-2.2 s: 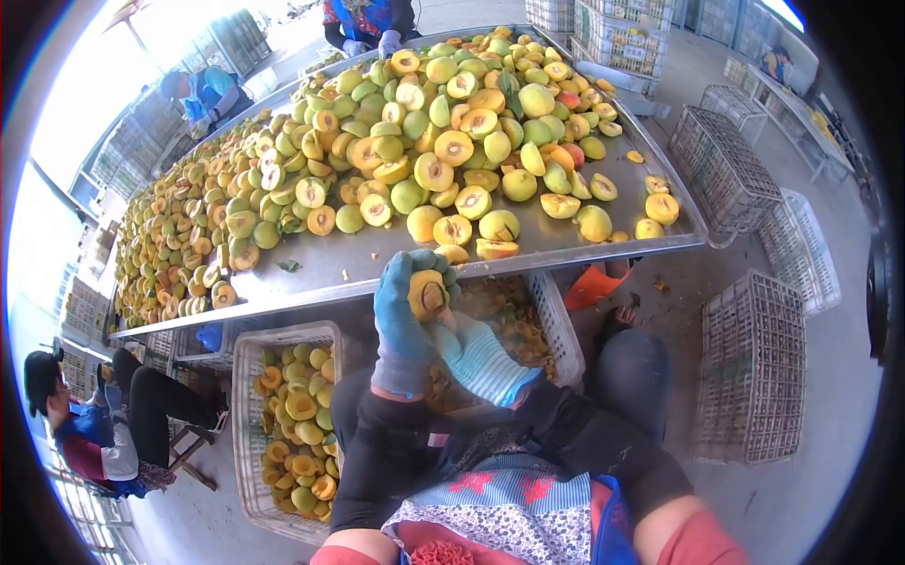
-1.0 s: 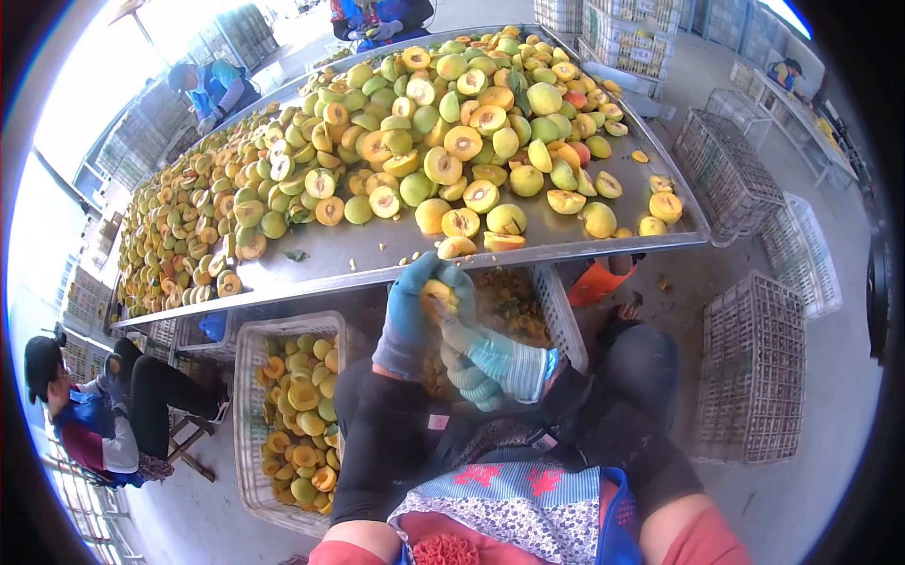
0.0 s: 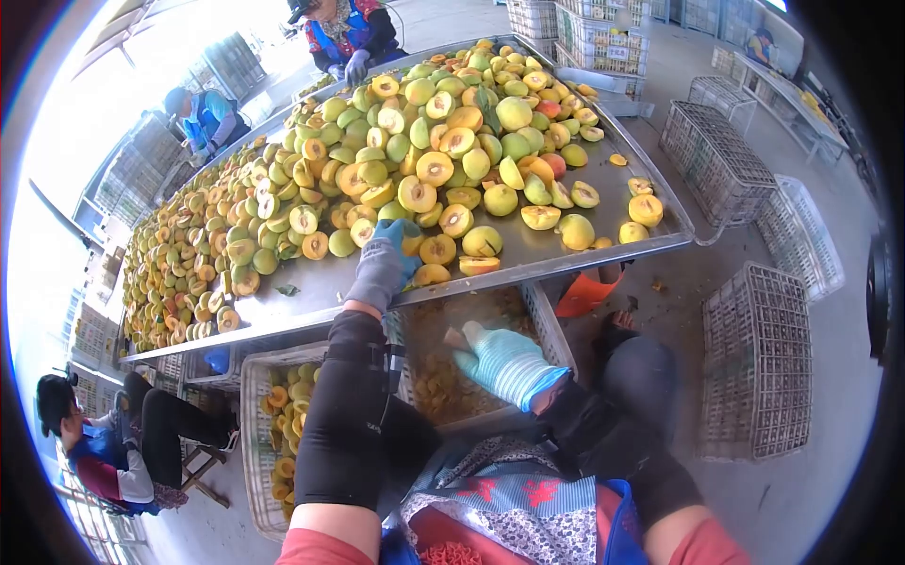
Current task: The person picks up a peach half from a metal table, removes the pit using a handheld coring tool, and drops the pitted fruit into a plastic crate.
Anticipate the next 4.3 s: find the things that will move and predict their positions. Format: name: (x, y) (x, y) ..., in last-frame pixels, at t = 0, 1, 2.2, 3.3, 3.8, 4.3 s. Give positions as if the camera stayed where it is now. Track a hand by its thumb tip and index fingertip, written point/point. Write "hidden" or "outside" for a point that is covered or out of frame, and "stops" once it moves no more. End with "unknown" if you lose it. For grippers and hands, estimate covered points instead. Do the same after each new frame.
metal coring tool: (454, 338) (428, 334) (428, 344) (414, 350) (412, 360) (455, 337)
orange-yellow peach half: (412, 243) (406, 311) (416, 317) (408, 334) (398, 329) hidden
left hand: (416, 259)/(411, 228) (380, 297)/(410, 280) (387, 297)/(421, 290) (384, 297)/(426, 314) (362, 298)/(395, 297) (281, 328)/(288, 329)
right hand: (455, 351)/(471, 339) (417, 347)/(434, 344) (417, 358)/(425, 355) (420, 360)/(436, 397) (413, 376)/(431, 397) (458, 353)/(474, 346)

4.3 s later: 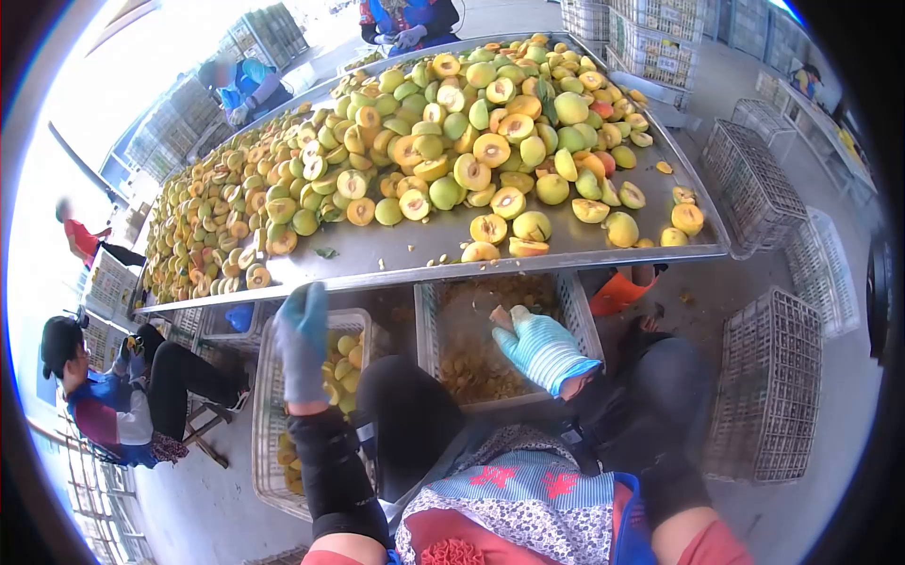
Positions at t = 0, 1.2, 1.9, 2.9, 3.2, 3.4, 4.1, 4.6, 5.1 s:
metal coring tool: (499, 315) (485, 296) (484, 313) (458, 329) (458, 353) (491, 337) (514, 280) (487, 295) (487, 305)
yellow peach half: (479, 253) (472, 276) (470, 292) (459, 307) (419, 295) (337, 315) hidden hidden hidden
orange-fleshed peach half: (488, 229) (488, 229) (488, 229) (488, 229) (488, 229) (488, 229) (479, 234) (469, 277) (472, 285)
left hand: (325, 285)/(329, 288) (445, 250)/(477, 242) (455, 267)/(481, 255) (440, 262)/(472, 249) (393, 274)/(412, 238) (321, 293)/(321, 269) (481, 217)/(484, 218) (414, 241)/(481, 247) (433, 242)/(483, 254)
right hand: (500, 331)/(516, 326) (474, 307)/(483, 307) (471, 327)/(473, 328) (457, 334)/(469, 374) (456, 359)/(467, 373) (487, 347)/(501, 345) (510, 300)/(525, 295) (482, 310)/(499, 307) (479, 317)/(498, 314)

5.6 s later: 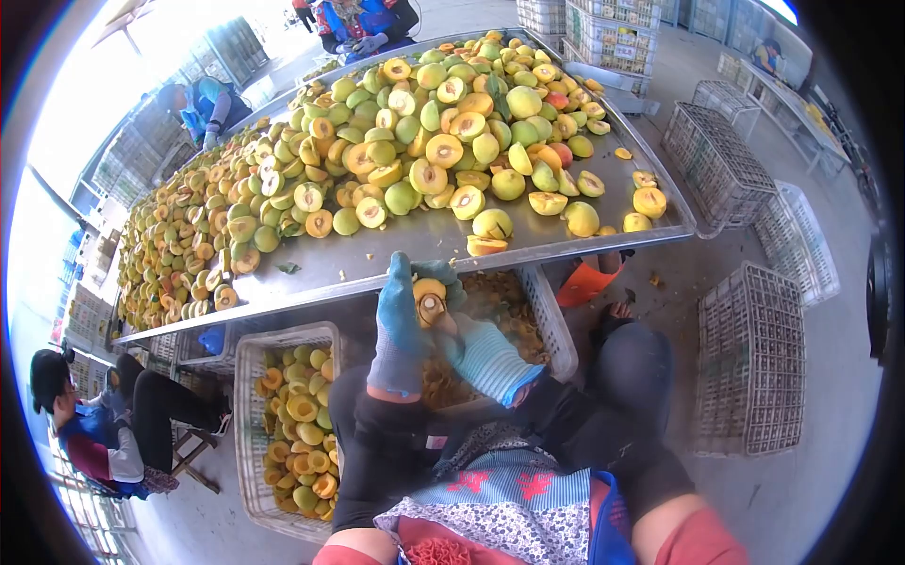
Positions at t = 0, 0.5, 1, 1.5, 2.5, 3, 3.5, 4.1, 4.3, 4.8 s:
metal coring tool: (443, 321) (454, 309) (444, 318) (445, 321) (428, 338) (463, 336) (428, 314) (416, 278) (421, 266) (414, 279)
orange-fleshed peach half: (428, 299) (438, 288) (428, 301) (427, 303) (417, 315) (387, 293) hidden hidden hidden hidden
pale yellow peach half: (371, 212) (371, 212) (371, 212) (371, 212) (371, 212) (371, 212) (371, 212) (371, 215) (367, 234) (388, 259)
green-skinned peach half: (345, 222) (345, 222) (345, 222) (345, 222) (345, 222) (345, 222) (345, 222) (381, 225) (395, 226) (405, 231)
left hand: (397, 253)/(438, 270) (405, 262)/(432, 244) (377, 267)/(431, 271) (381, 263)/(426, 258) (382, 268)/(420, 270) (349, 264)/(378, 248) (244, 302)/(247, 292) (364, 225)/(353, 208) (348, 223)/(360, 211) (357, 241)/(376, 226)
right hand: (435, 333)/(449, 326) (446, 319)/(447, 320) (436, 331)/(452, 330) (437, 336)/(442, 339) (419, 352)/(434, 373) (459, 355)/(469, 341) (427, 330)/(443, 319) (414, 293)/(424, 280) (412, 281)/(416, 272) (410, 293)/(421, 288)

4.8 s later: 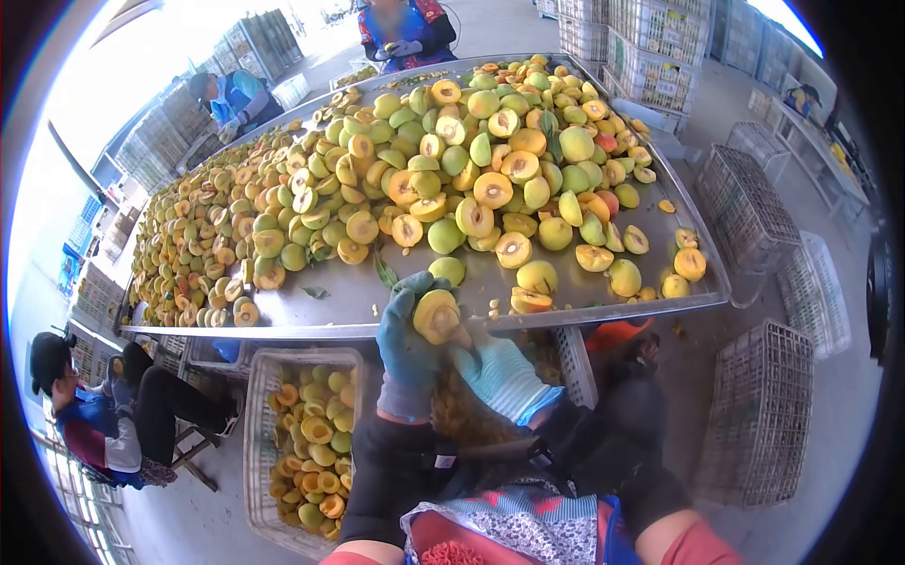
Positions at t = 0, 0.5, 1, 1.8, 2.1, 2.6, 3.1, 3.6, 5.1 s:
metal coring tool: (458, 335) (453, 346) (456, 350) (458, 357) (460, 357) (460, 364) (451, 390) (468, 397) (504, 351)
pale yellow peach half: (436, 316) (435, 327) (445, 331) (447, 337) (448, 339) (451, 337) (451, 370) (470, 373) hidden
left hand: (405, 296)/(425, 278) (435, 306)/(429, 292) (414, 302)/(429, 294) (419, 306)/(433, 301) (416, 309)/(429, 302) (429, 307)/(450, 305) (452, 323)/(482, 336) (457, 332)/(490, 334) (460, 275)/(443, 253)
right hand: (453, 350)/(464, 343) (451, 357)/(465, 349) (444, 364)/(451, 361) (447, 368)/(458, 362) (450, 364)/(451, 363) (447, 374)/(450, 393) (453, 398)/(472, 435) (464, 404)/(478, 440) (498, 366)/(510, 357)

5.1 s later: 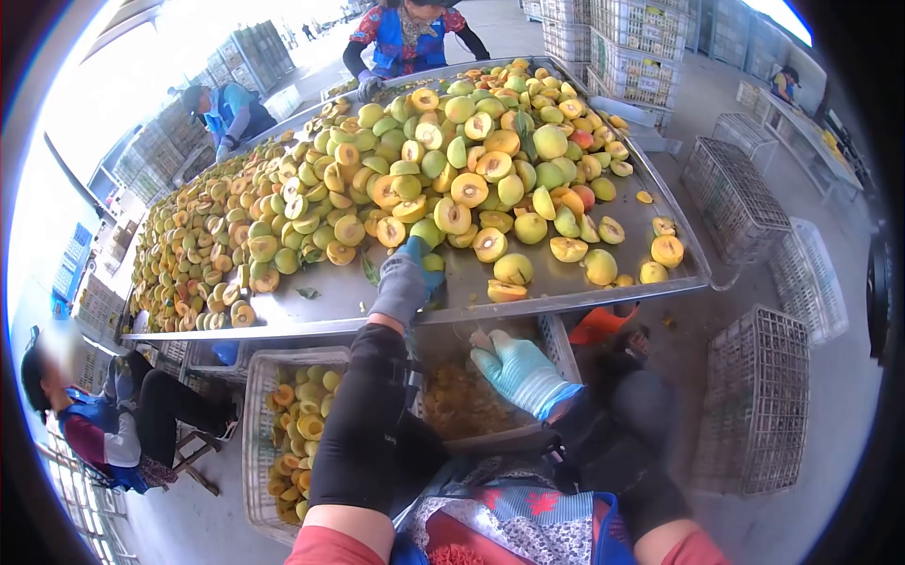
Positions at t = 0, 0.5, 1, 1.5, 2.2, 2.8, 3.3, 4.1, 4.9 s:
metal coring tool: (479, 338) (460, 326) (449, 348) (435, 349) (436, 353) (476, 356) (474, 343) (454, 336) (435, 357)
green-skinned peach half: (431, 264) (443, 309) (437, 327) (434, 336) (443, 341) (325, 364) hidden hidden hidden
large green peach half: (426, 233) (426, 233) (426, 233) (426, 233) (426, 233) (426, 233) (432, 233) (439, 316) (432, 340)
left hand: (438, 270)/(423, 250) (422, 296)/(449, 280) (419, 300)/(442, 302) (409, 299)/(443, 316) (420, 307)/(440, 320) (306, 329)/(328, 332) (444, 250)/(419, 220) (410, 298)/(436, 287) (410, 302)/(441, 323)
right hand: (473, 352)/(486, 344) (451, 342)/(461, 332) (438, 363)/(439, 380) (438, 361)/(447, 405) (443, 366)/(455, 409) (473, 368)/(490, 365) (471, 357)/(484, 348) (444, 347)/(452, 341) (437, 365)/(450, 409)

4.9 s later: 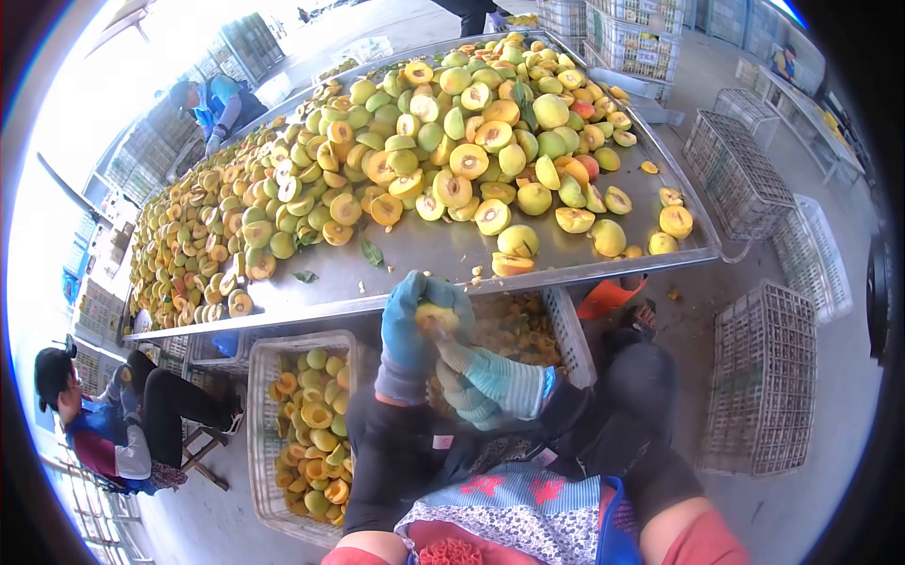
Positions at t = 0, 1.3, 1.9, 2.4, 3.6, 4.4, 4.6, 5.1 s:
metal coring tool: (440, 336) (472, 331) (474, 295) (456, 309) (444, 335) (452, 343) stops
large yellow peach half: (451, 189) (451, 189) (448, 279) (436, 298) (438, 311) (448, 322) stops
left hand: (410, 278)/(444, 299) (429, 195)/(410, 181) (427, 264)/(440, 237) (405, 287)/(426, 261) (414, 285)/(433, 275) (437, 293)/(462, 298) (445, 296)/(469, 306) (432, 296)/(458, 302)
right hand: (442, 345)/(458, 392) (469, 344)/(486, 338) (467, 314)/(473, 301) (447, 322)/(453, 324) (438, 350)/(439, 377) (443, 359)/(444, 376) (446, 358)/(452, 370) (448, 357)/(458, 372)

